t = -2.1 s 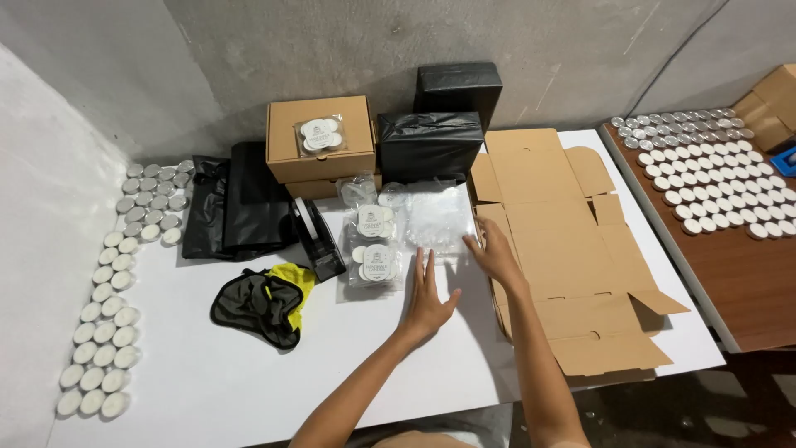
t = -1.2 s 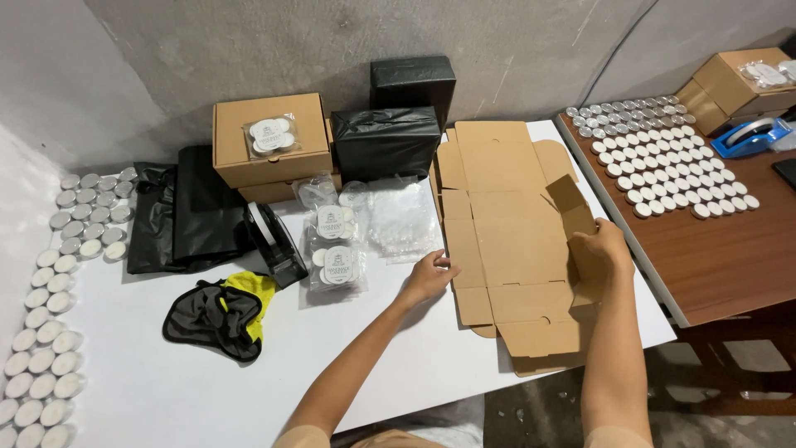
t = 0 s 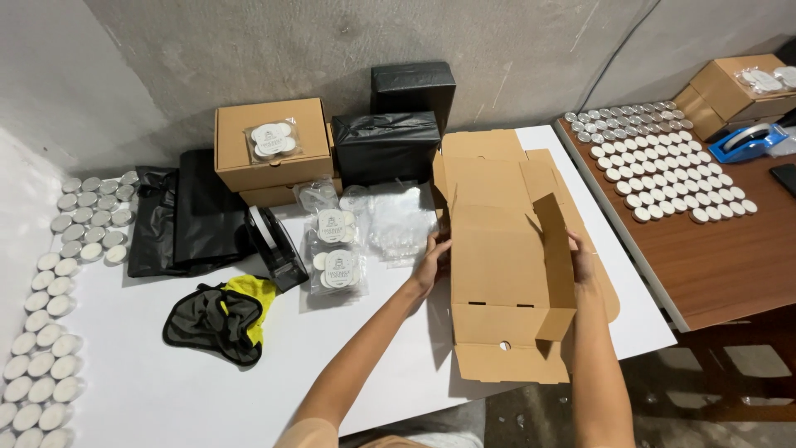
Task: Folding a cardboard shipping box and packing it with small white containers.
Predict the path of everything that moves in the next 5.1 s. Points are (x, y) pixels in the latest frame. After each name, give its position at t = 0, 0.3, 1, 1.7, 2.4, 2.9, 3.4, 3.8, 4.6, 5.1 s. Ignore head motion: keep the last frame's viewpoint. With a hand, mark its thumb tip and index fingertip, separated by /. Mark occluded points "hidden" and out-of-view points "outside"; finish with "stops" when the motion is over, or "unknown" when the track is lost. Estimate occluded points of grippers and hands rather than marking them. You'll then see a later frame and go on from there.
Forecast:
brown cardboard mailer box: (500, 264) (499, 266) (505, 271) (509, 278) (498, 274) (402, 266) (341, 272) (264, 286) (210, 312) (210, 312)
stack of clear tealight packets: (335, 225) (335, 225) (335, 225) (335, 225) (335, 225) hidden hidden hidden (314, 237) (319, 234)
left hand: (452, 241)/(448, 232) (457, 227)/(457, 230) (465, 231)/(470, 205) (464, 228)/(480, 228) (444, 217)/(446, 213) (345, 207)/(346, 209) (261, 205)/(273, 219) (149, 236)/(159, 235) (68, 291)/(83, 284) (68, 290)/(86, 289)
right hand: (568, 226)/(548, 228) (564, 233)/(556, 241) (584, 240)/(565, 234) (581, 239)/(571, 214) (554, 215)/(553, 209) (454, 190)/(453, 191) (407, 192)/(396, 189) (366, 241)/(367, 218) (305, 275)/(304, 243) (323, 271)/(309, 246)

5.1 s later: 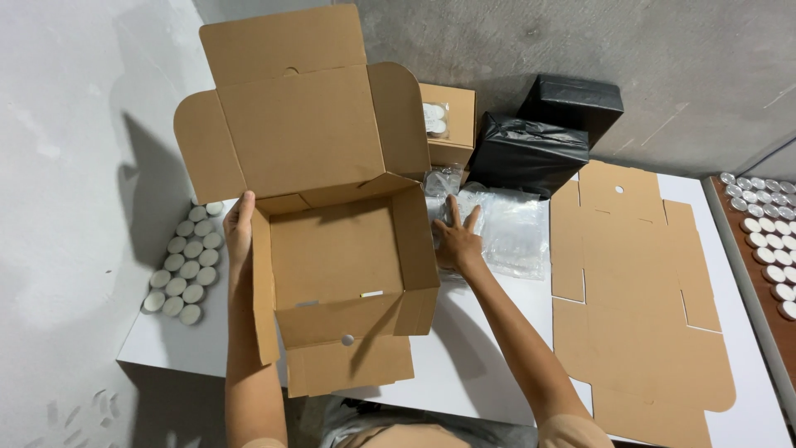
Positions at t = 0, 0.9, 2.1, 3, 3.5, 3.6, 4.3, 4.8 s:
brown cardboard mailer box: (336, 253) (361, 251) (357, 250) (315, 263) (311, 264) (312, 263) (383, 257) (396, 253)
black tape dispenser: (405, 217) (405, 217) (405, 217) (405, 217) (403, 215) (405, 214) (610, 254) (628, 271)
clear packet of white tealights: (445, 249) (479, 256) (488, 259) (509, 257) stops
stack of clear tealight packets: (445, 215) (476, 220) (486, 220) (501, 217) stops
left hand: (250, 196)/(262, 200) (282, 192)/(293, 193) (276, 195)/(285, 192) (223, 217)/(238, 221) (217, 220)/(233, 226) (219, 218)/(235, 224) (313, 204)/(320, 218) (344, 194)/(345, 214)
right hand: (443, 251)/(434, 223) (445, 245)/(456, 220) (467, 249)/(467, 216) (401, 261)/(422, 217) (395, 239)/(412, 213) (397, 240)/(412, 220) (586, 273)/(624, 274) (608, 286)/(638, 291)

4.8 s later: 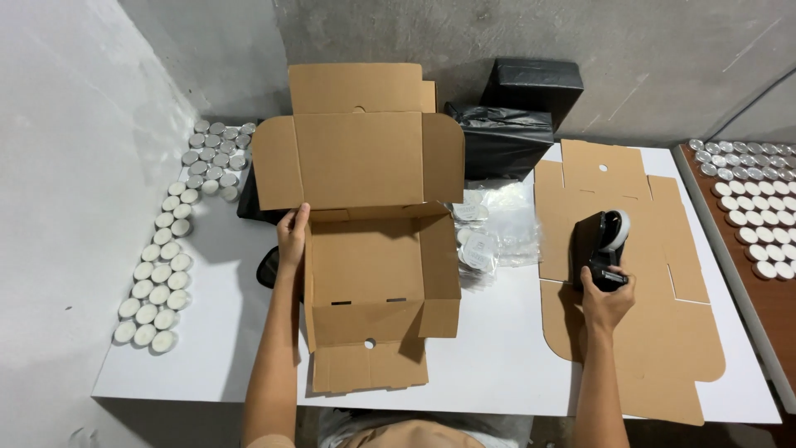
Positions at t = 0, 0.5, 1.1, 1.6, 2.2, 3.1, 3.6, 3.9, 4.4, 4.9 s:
brown cardboard mailer box: (367, 258) (375, 260) (383, 259) (393, 257) (396, 250) (381, 245) (381, 251) (381, 250) (379, 253) (383, 247)
black and yellow cloth: (267, 268) (267, 268) (267, 268) (267, 268) (289, 275) (249, 262) stops
left hand: (306, 203)/(310, 224) (317, 206)/(323, 219) (328, 205)/(336, 214) (317, 205)/(336, 205) (271, 267)/(276, 255) (322, 227)/(324, 210) (330, 225)/(330, 205) (322, 226)/(325, 222) (326, 304)/(327, 287) (331, 294)/(338, 289)
right hand: (582, 269)/(612, 271) (529, 262)/(535, 246) (432, 229)/(452, 205) (451, 211)/(447, 221) (458, 207)/(455, 217) (437, 205)/(435, 212) (434, 205)/(462, 184) (440, 247)/(446, 216) (435, 297)/(428, 289) (415, 315)/(416, 292)

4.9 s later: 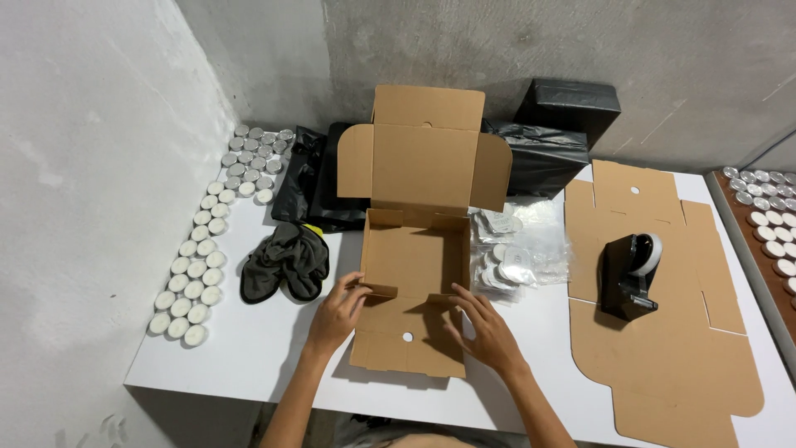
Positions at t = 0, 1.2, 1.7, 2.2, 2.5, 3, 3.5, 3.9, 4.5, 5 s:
left hand: (362, 298)/(369, 293) (364, 318)/(366, 317) (369, 285)/(371, 287) (374, 277)/(357, 252) (377, 281)/(376, 266) (384, 284)/(381, 280) (386, 281)/(383, 283) (376, 276)/(355, 248) (371, 284)/(357, 254) (381, 261)/(380, 256)
right hand: (446, 325)/(448, 302) (461, 328)/(463, 330) (457, 310)/(462, 295) (465, 294)/(491, 261) (458, 292)/(460, 267) (450, 292)/(450, 283) (451, 295)/(453, 291) (499, 273)/(511, 251) (497, 286)/(523, 249) (486, 280)/(511, 241)

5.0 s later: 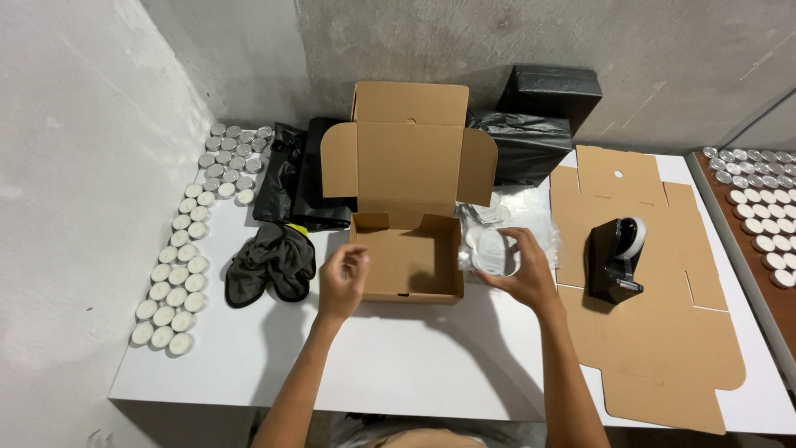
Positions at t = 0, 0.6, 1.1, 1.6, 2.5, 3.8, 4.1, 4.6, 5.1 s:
clear packet of white tealights: (490, 250) (380, 243) (387, 253) (379, 248) stops
clear packet of white tealights: hidden (491, 253) (490, 258) (505, 256) (426, 248) (411, 249) stops
left hand: (367, 257)/(366, 251) (376, 237)/(365, 222) (378, 276)/(388, 247) (375, 242)/(370, 218) (370, 269)/(356, 251) (373, 269)/(365, 242) stops
right hand: (475, 271)/(499, 230) (484, 268)/(498, 232) (484, 285)/(496, 241) (495, 279)/(508, 237) (435, 269)/(435, 236) (408, 272)/(398, 252) (411, 270)/(405, 245) (394, 241)/(395, 229) (397, 233)/(395, 226)

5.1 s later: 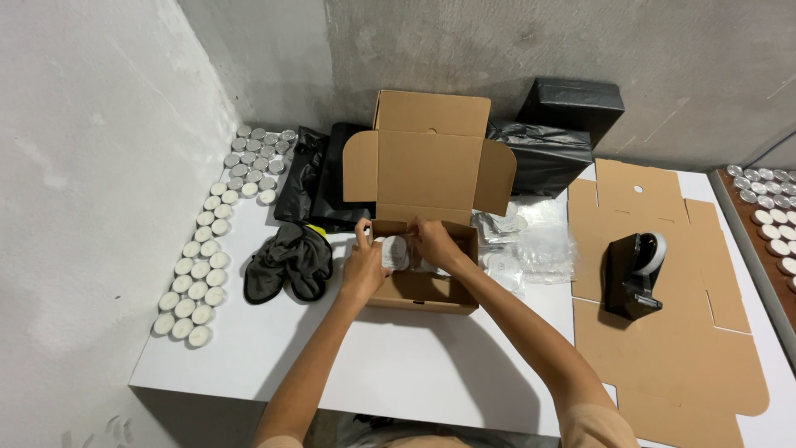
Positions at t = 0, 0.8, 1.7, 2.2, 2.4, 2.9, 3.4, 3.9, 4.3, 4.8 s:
clear packet of white tealights: (504, 270) (504, 270) (504, 270) (504, 270) (504, 270) (510, 267) (506, 268) (524, 243) (443, 246) (434, 249)
left hand: (389, 271)/(376, 247) (389, 272)/(381, 245) (391, 269)/(382, 244) (393, 269)/(381, 242) (394, 269)/(380, 242) (389, 249)/(370, 230) (359, 240)/(363, 229) (360, 247)/(363, 235) stops
right hand: (412, 238)/(410, 232) (447, 262)/(442, 244) (448, 267)/(433, 249) (450, 270)/(448, 249) (453, 269)/(449, 251) (511, 283)/(515, 252) (503, 294)/(509, 250) (507, 263)/(512, 225) (449, 268)/(448, 241) (439, 268)/(427, 252)

